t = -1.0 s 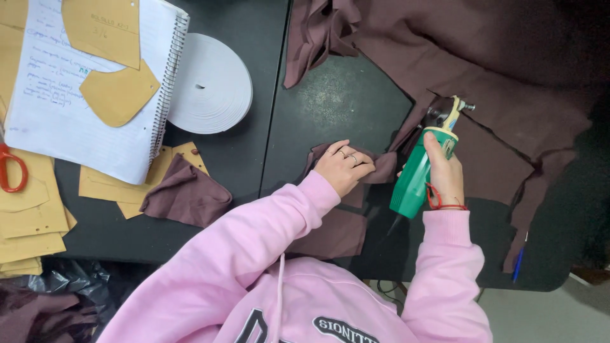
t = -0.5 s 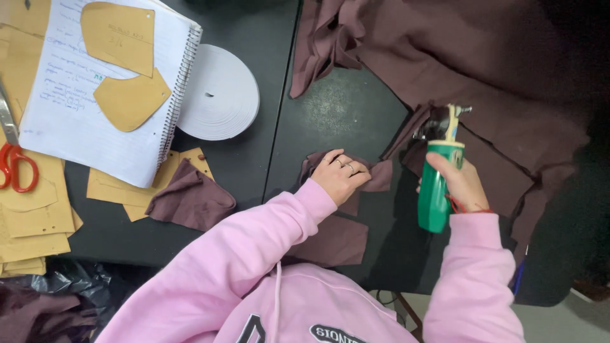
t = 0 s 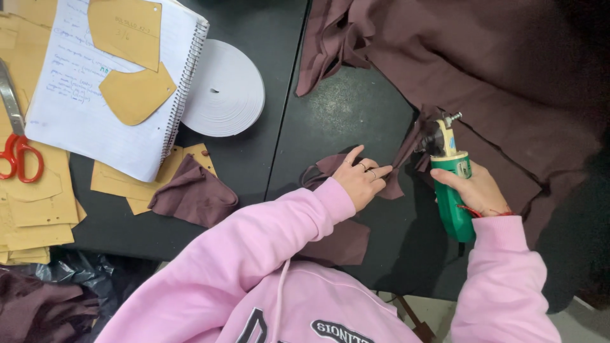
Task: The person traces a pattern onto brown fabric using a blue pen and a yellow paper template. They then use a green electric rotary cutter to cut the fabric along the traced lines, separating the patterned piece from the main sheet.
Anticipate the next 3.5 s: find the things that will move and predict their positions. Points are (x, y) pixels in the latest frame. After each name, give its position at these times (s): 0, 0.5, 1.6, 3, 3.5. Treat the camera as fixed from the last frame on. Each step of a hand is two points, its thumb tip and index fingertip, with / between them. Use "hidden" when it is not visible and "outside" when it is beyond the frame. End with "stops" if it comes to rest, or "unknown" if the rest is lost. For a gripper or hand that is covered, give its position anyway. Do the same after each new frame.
green electric rotary cutter: (451, 179) (441, 153) (466, 252) hidden (567, 257)
brown fabric scrap strip: (389, 181) (376, 178) hidden hidden hidden
brown fabric pattern piece with white label: (338, 242) (338, 242) (338, 242) (331, 187) (319, 184)
left hand: (373, 187)/(378, 183) (358, 185)/(371, 183) (69, 248)/(36, 247) (294, 176)/(285, 149) (298, 176)/(299, 154)
right hand: (435, 171)/(437, 166) (425, 148)/(430, 140) (444, 227)/(451, 207) unknown

